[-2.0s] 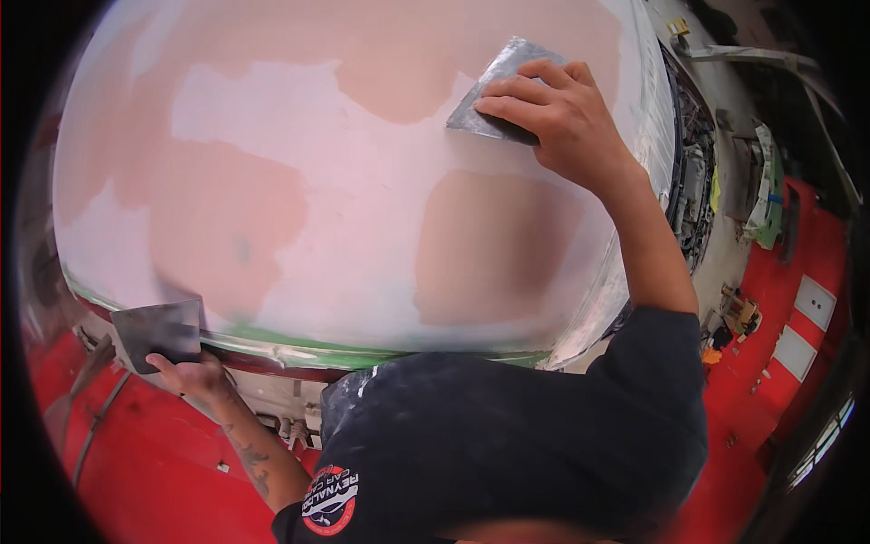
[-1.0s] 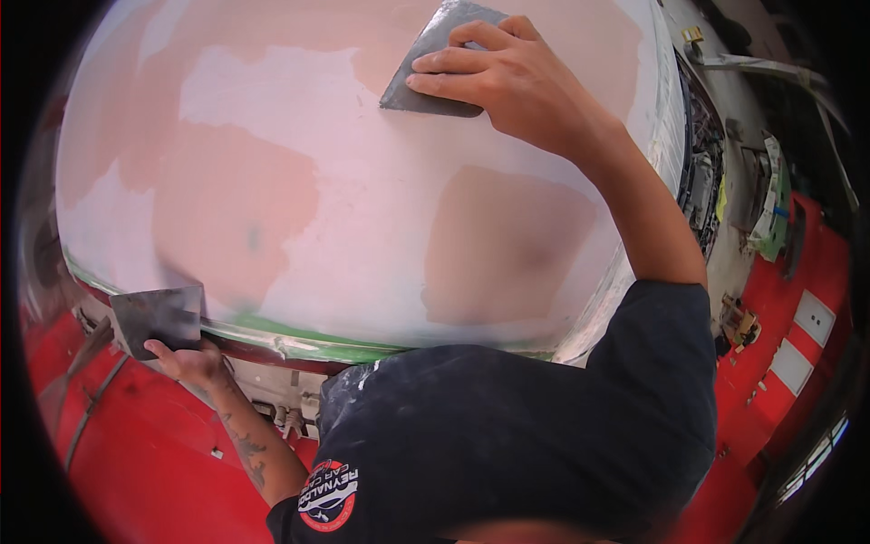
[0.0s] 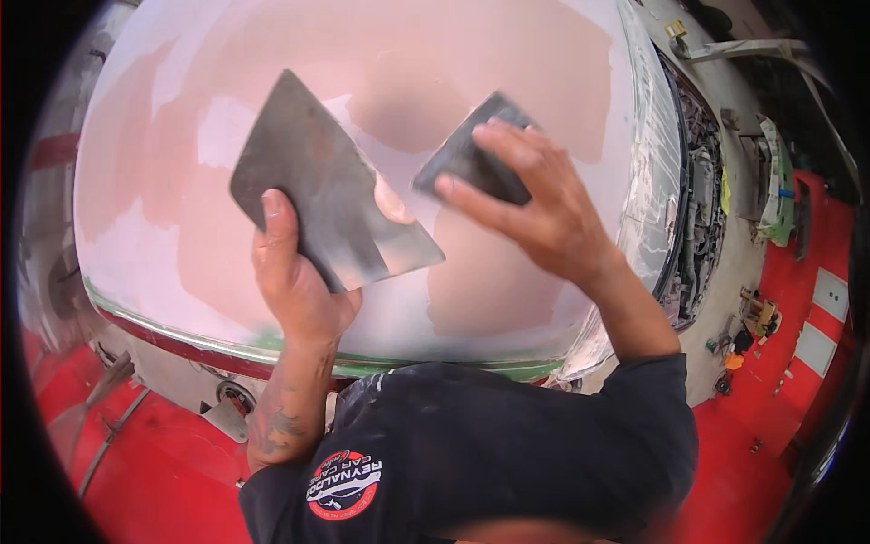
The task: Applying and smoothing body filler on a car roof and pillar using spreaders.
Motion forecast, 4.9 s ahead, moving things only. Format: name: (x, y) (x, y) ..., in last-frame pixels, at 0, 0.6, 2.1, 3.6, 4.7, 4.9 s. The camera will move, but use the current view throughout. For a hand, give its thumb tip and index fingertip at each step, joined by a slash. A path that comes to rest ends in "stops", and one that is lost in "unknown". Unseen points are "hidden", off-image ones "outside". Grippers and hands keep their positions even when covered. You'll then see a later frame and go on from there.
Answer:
large metal filler spreader: (326, 190) (275, 93) (167, 341) (164, 324) (185, 251) (186, 251)
small metal filler spreader: (483, 154) (467, 127) (519, 76) (558, 119) (496, 62) (466, 62)
left hand: (257, 190)/(305, 154) (222, 108)/(242, 101) (153, 357)/(159, 338) (151, 335)/(156, 314) (150, 267)/(172, 225) (152, 265)/(175, 225)
right hand: (492, 194)/(449, 177) (499, 137)/(448, 118) (551, 99)/(521, 73) (584, 144)/(545, 104) (507, 89)/(510, 76) (482, 92)/(483, 70)

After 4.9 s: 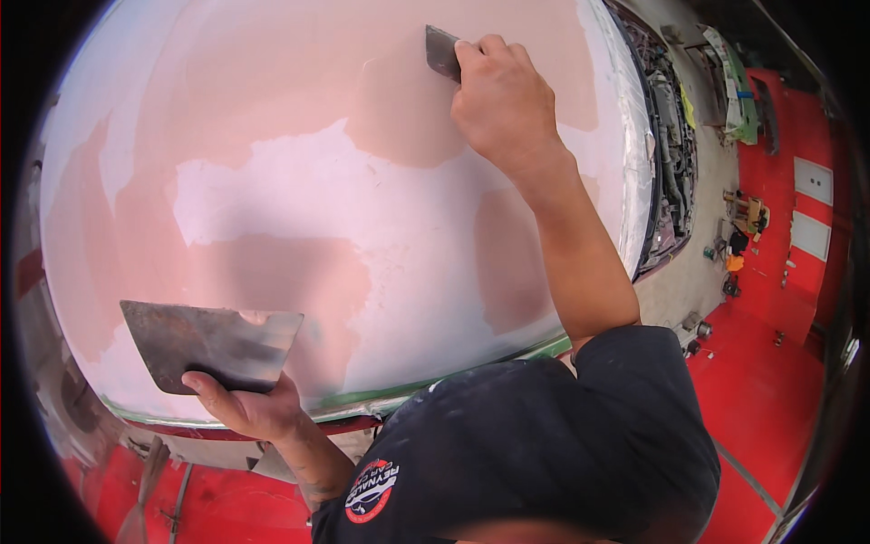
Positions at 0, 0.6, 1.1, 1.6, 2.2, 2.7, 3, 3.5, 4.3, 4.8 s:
large metal filler spreader: (209, 348) (210, 352) (210, 352) (243, 278) (218, 231) (225, 285) (222, 289) (229, 286) (227, 310) (221, 311)
small metal filler spreader: (449, 54) (400, 83) (396, 135) (501, 169) (516, 50) (500, 26) (466, 36) (451, 79) (508, 31) (439, 84)
left hand: (181, 381)/(183, 323) (180, 387)/(182, 332) (180, 385)/(183, 331) (201, 310)/(209, 269) (164, 272)/(179, 230) (187, 317)/(195, 277) (184, 319)/(194, 279) (191, 314)/(201, 278) (192, 340)/(197, 302) (187, 338)/(197, 304)
right hand: (475, 83)/(467, 59) (432, 106)/(419, 75) (416, 155)/(387, 123) (526, 193)/(480, 168) (550, 78)/(514, 51) (530, 51)/(500, 31) (506, 57)/(477, 40) (504, 103)/(461, 70) (536, 48)/(519, 41) (488, 102)/(450, 77)

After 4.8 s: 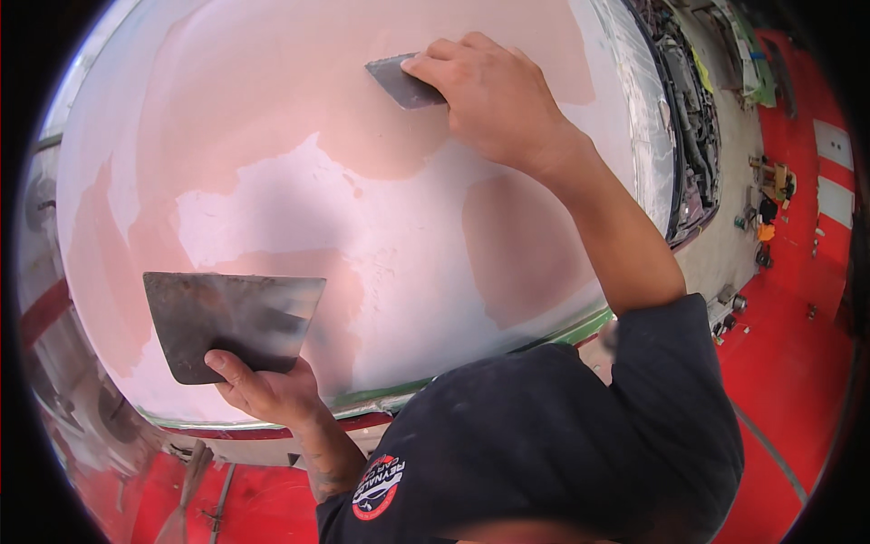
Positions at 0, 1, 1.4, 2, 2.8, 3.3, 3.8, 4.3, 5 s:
large metal filler spreader: (231, 325) (226, 366) (221, 365) (220, 386) (396, 361) (443, 534) outside (512, 511) (579, 499)
small metal filler spreader: (411, 79) (435, 25) (448, 116) (478, 1) (543, 371) (578, 491) (529, 522) (574, 424) (612, 515)
left hand: (200, 353)/(210, 320) (235, 372)/(216, 385) (235, 374)/(199, 379) (251, 391)/(192, 408) (357, 405)/(382, 338) outside/(422, 533) outside (499, 527)/(492, 514) (575, 501)/(586, 493)
right hand: (464, 89)/(423, 69) (478, 35)/(459, 33) (490, 126)/(437, 115) (518, 16)/(491, 6) (546, 380)/(518, 405) (570, 494)/(572, 494) (529, 522)/(523, 524) (578, 428)/(578, 412) (609, 507)/(626, 518)

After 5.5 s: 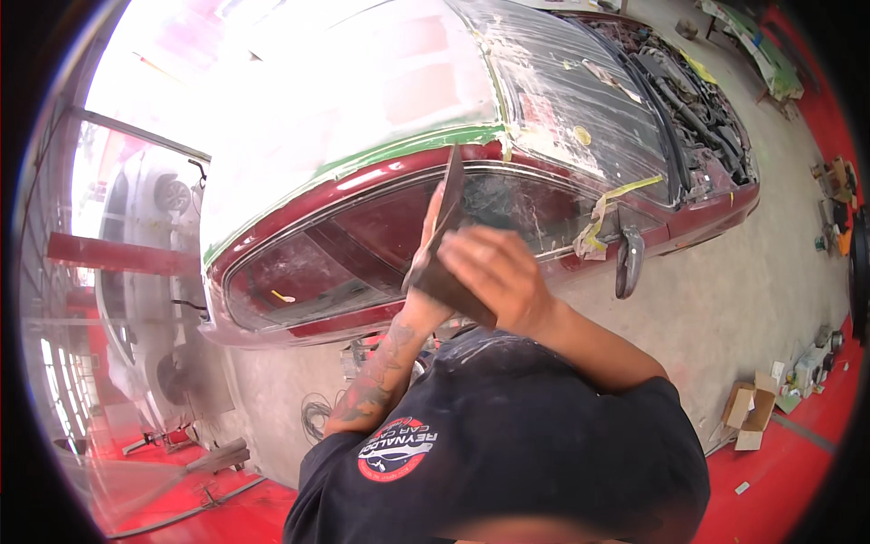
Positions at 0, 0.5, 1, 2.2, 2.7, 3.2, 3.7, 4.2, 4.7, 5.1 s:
large metal filler spreader: (444, 211) (438, 199) (475, 254) (475, 266) (467, 238) (468, 228) (450, 232) (526, 204) (608, 323) (586, 275)
small metal filler spreader: (453, 283) (478, 283) (608, 190) (545, 160) (519, 288) (553, 221) (511, 253) (605, 273) (665, 355) (644, 374)
left hand: (459, 253)/(438, 199) (458, 242)/(422, 176) (443, 282)/(468, 247) (451, 243)/(464, 212) (434, 209)/(457, 205) (436, 207)/(442, 197) (434, 216)/(420, 201) (507, 209)/(503, 188) (580, 334)/(597, 328) (567, 294)/(588, 281)
right hand: (460, 285)/(446, 249) (491, 289)/(472, 264) (591, 203)/(581, 170) (553, 167)/(564, 139) (500, 268)/(478, 234) (539, 243)/(535, 216) (495, 277)/(491, 247) (604, 282)/(607, 270) (658, 367)/(659, 362) (638, 379)/(645, 375)

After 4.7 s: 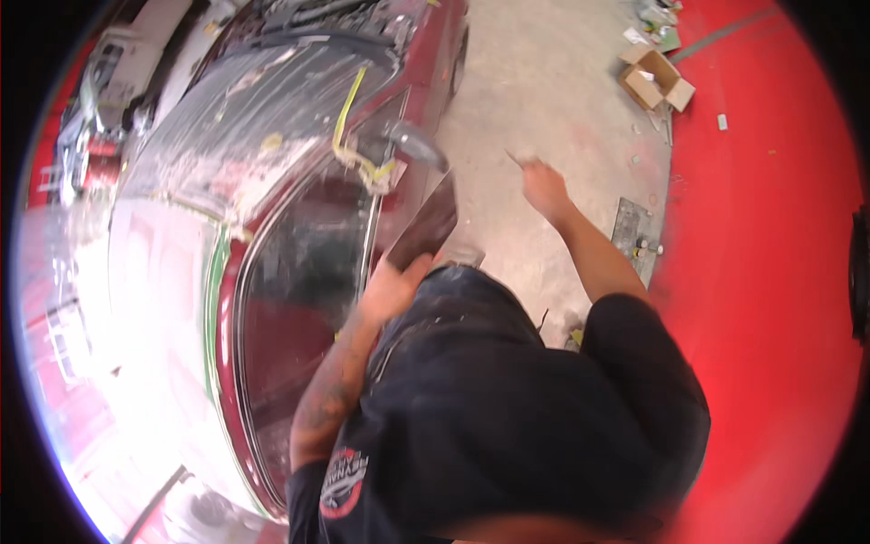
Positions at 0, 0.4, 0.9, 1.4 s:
large metal filler spreader: (427, 224) (368, 226) (356, 227) (328, 215)
small metal filler spreader: (518, 159) (525, 191) (378, 221) (346, 251)
left hand: (419, 262)/(426, 238) (375, 255)/(376, 225) (366, 254)/(351, 205) (340, 258)/(335, 224)
right hand: (525, 173)/(522, 168) (525, 201)/(527, 189) (386, 234)/(369, 198) (358, 266)/(331, 236)

